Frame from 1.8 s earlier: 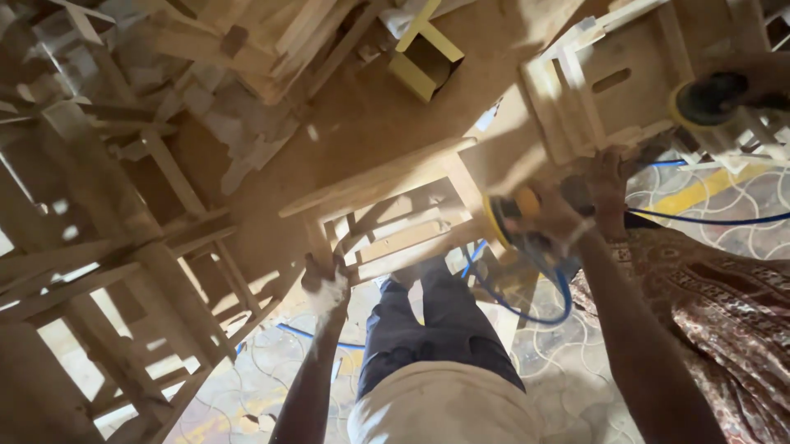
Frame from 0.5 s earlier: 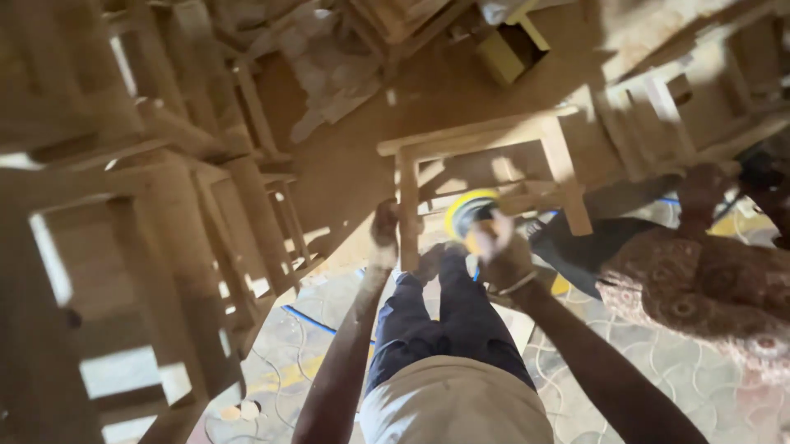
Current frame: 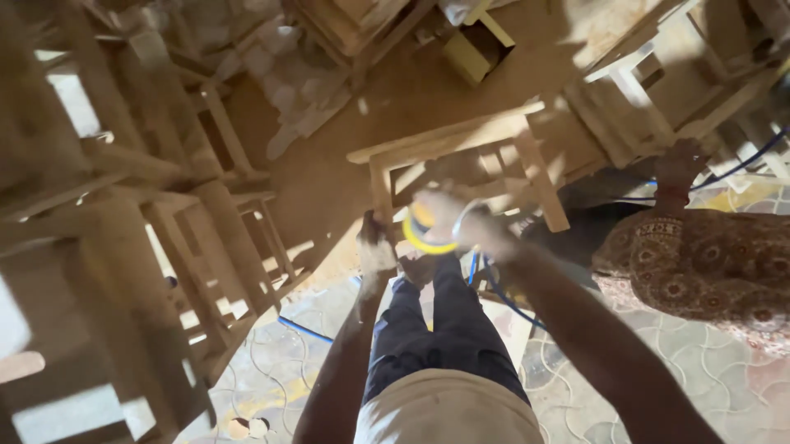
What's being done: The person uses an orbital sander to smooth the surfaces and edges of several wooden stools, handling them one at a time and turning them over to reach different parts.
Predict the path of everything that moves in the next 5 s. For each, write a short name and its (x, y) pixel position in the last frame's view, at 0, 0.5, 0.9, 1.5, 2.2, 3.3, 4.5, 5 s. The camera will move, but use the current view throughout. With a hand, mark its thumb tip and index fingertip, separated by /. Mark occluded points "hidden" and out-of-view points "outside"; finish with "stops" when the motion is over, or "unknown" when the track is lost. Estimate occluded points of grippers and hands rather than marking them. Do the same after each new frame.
yellow and black orbital sander: (430, 226) (524, 95) (351, 127) (484, 99) (480, 85) (544, 95) (509, 233) (489, 224)
wooden stool: (454, 176) (443, 177) (451, 159) (449, 160) (433, 164) (445, 176) (457, 186) (451, 185)
left hand: (381, 222)/(378, 208) (392, 212)/(370, 207) (399, 213)/(385, 203) (398, 203)/(383, 199) (390, 199)/(375, 202) (398, 205)/(378, 209) (372, 222)/(393, 211) (405, 224)/(386, 217)
right hand: (416, 227)/(419, 210) (514, 117)/(538, 82) (351, 156)/(338, 131) (448, 134)/(443, 106) (460, 124)/(455, 103) (538, 117)/(563, 85) (507, 229)/(523, 207) (497, 229)/(499, 208)

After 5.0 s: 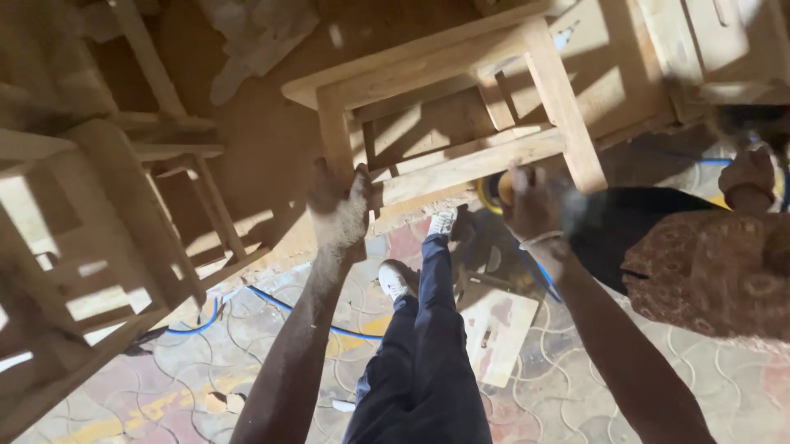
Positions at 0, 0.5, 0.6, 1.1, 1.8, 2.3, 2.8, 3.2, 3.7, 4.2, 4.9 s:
yellow and black orbital sander: (499, 189) (459, 154) (417, 160) (406, 172) (388, 218) (436, 152) (431, 139) (432, 125) (474, 102) (487, 167) (613, 265)
wooden stool: (444, 121) (455, 109) (455, 109) (454, 106) (450, 107) (458, 108) (457, 103) (460, 121) (410, 124) (450, 89) (450, 89)
small white glue bottle: (563, 38) (563, 38) (563, 38) (563, 38) (563, 38) (563, 38) (563, 38) (563, 38) (563, 38) (563, 38) (586, 46)
left hand: (369, 168)/(346, 154) (364, 165)/(343, 162) (360, 165)/(344, 160) (350, 161)/(334, 157) (354, 161)/(339, 155) (364, 165)/(349, 154) (361, 159)/(347, 146) (364, 163)/(347, 149) (350, 160)/(326, 135) (449, 117)/(423, 67) (617, 42)/(610, 36)
right hand: (508, 196)/(517, 169) (446, 171)/(459, 142) (419, 182)/(416, 166) (389, 203)/(393, 180) (394, 244)/(389, 206) (429, 181)/(436, 153) (423, 140)/(432, 119) (411, 124)/(417, 108) (448, 119)/(465, 99) (484, 189)/(503, 160) (722, 130)/(748, 108)

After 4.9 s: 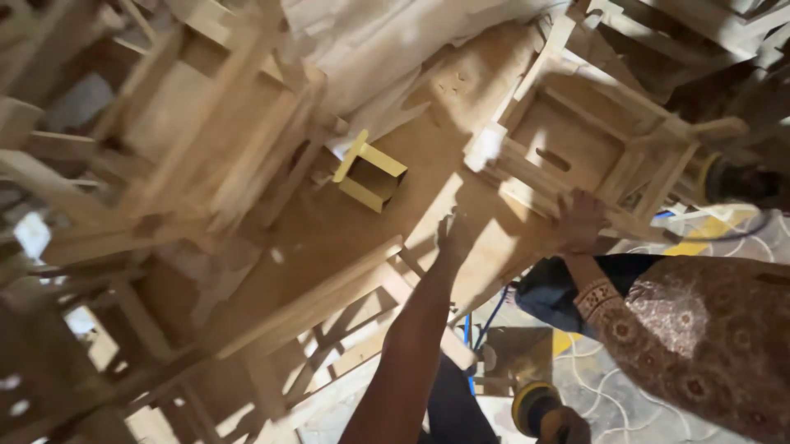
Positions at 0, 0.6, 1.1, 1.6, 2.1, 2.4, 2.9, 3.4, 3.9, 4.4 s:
yellow and black orbital sander: (539, 409) (532, 403) (551, 437) (556, 443) (551, 432) (546, 435) (405, 370) (409, 358) (421, 345) (432, 335)
small white glue bottle: (448, 223) (387, 354) hidden hidden hidden hidden (357, 348) (352, 352) (350, 349) (264, 397)
left hand: (466, 215)/(461, 210) (385, 369)/(385, 355) (407, 370)/(401, 360) (405, 373)/(397, 371) (425, 353)/(408, 364) (407, 371)/(397, 377) (354, 372)/(339, 358) (345, 374)/(338, 363) (341, 371)/(336, 360) (257, 407)/(247, 407)
right hand: (559, 265)/(571, 238) (533, 424)/(562, 403) outside outside outside/(582, 438) outside/(576, 436) (414, 388)/(403, 358) (415, 386)/(405, 350) (420, 371)/(416, 336) (434, 352)/(442, 316)

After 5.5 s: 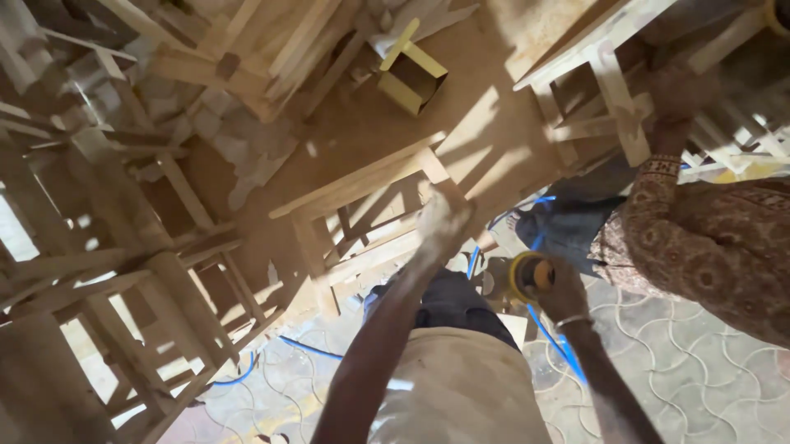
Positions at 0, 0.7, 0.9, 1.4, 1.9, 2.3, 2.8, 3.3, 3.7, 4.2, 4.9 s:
yellow and black orbital sander: (532, 276) (499, 216) (417, 224) (312, 252) (330, 257) (295, 209) (401, 165) (441, 184) (449, 202) (451, 209) (378, 240)
wooden stool: (373, 216) (420, 184) (417, 176) (396, 173) (389, 174) (404, 178) (400, 205) (392, 204) (397, 208) (389, 207) (396, 201)
left hand: (468, 211)/(446, 193) (361, 218)/(375, 215) (368, 218)/(378, 217) (388, 243)/(377, 215) (390, 253)/(375, 215) (368, 231)/(378, 221) (353, 240)/(365, 236) (326, 238)/(357, 247) (326, 238)/(357, 253) (333, 245)/(350, 238) (345, 236)/(360, 240)
right hand: (527, 289)/(546, 258) (497, 237)/(520, 179) (420, 248)/(419, 200) (323, 260)/(307, 227) (339, 281)/(325, 234) (292, 226)/(287, 187) (400, 186)/(409, 138) (436, 202)/(447, 153) (452, 232)/(462, 182) (458, 227)/(468, 177) (378, 259)/(371, 219)

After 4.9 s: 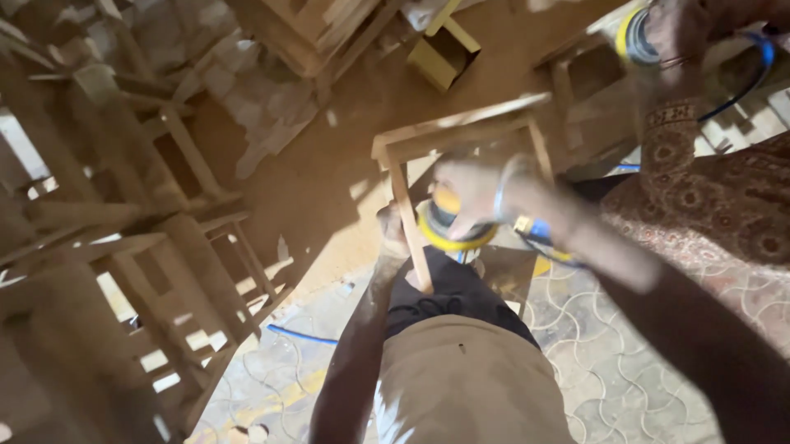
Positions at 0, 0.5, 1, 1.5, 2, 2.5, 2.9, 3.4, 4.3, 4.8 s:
yellow and black orbital sander: (454, 216) (463, 240) (550, 134) (586, 245) (455, 76) (397, 94) (559, 60) (518, 69) (508, 239) (507, 221)
wooden stool: (467, 175) (468, 183) (472, 173) (467, 162) (480, 151) (475, 153) (472, 153) (477, 172) (480, 174) (487, 153)
left hand: (406, 210)/(415, 214) (408, 218)/(403, 204) (415, 181)/(383, 149) (410, 179)/(381, 155) (429, 171)/(393, 149) (419, 166)/(393, 148) (421, 169)/(393, 143) (424, 180)/(399, 155) (436, 190)/(409, 179) (437, 186)/(430, 179)
right hand: (456, 235)/(443, 193) (458, 256)/(463, 245) (545, 149)/(563, 104) (583, 266)/(603, 217) (457, 103)/(463, 80) (406, 109)/(363, 57) (557, 79)/(560, 41) (524, 96)/(516, 64) (503, 254)/(506, 233) (511, 231)/(516, 202)

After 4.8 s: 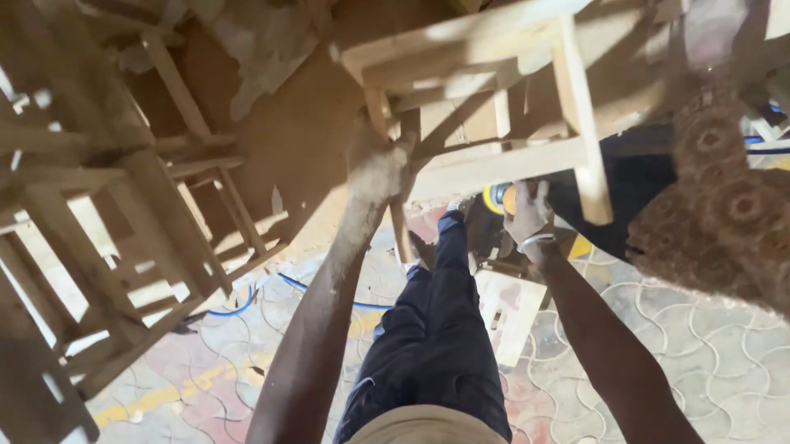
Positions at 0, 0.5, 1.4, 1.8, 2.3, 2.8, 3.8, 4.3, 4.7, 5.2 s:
yellow and black orbital sander: (504, 197) (458, 177) (415, 208) (435, 209) (532, 266) (542, 151) (366, 164) (350, 109) (394, 98) (518, 83)
wooden stool: (475, 109) (460, 106) (474, 103) (483, 103) (433, 128) (467, 97) (458, 60) (469, 80) (447, 112) (434, 130)
left hand: (408, 144)/(400, 133) (394, 133)/(380, 116) (400, 128)/(376, 106) (414, 135)/(369, 99) (537, 130)/(551, 116) (371, 142)/(379, 145) (326, 146)/(376, 133) (316, 155)/(377, 148) (372, 171)/(356, 150) (351, 178)/(338, 155)
right hand: (507, 210)/(519, 176) (454, 186)/(457, 155) (419, 222)/(408, 199) (428, 230)/(420, 204) (521, 280)/(552, 259) (538, 169)/(568, 126) (375, 183)/(369, 149) (340, 144)/(352, 92) (383, 119)/(396, 73) (500, 106)/(546, 52)

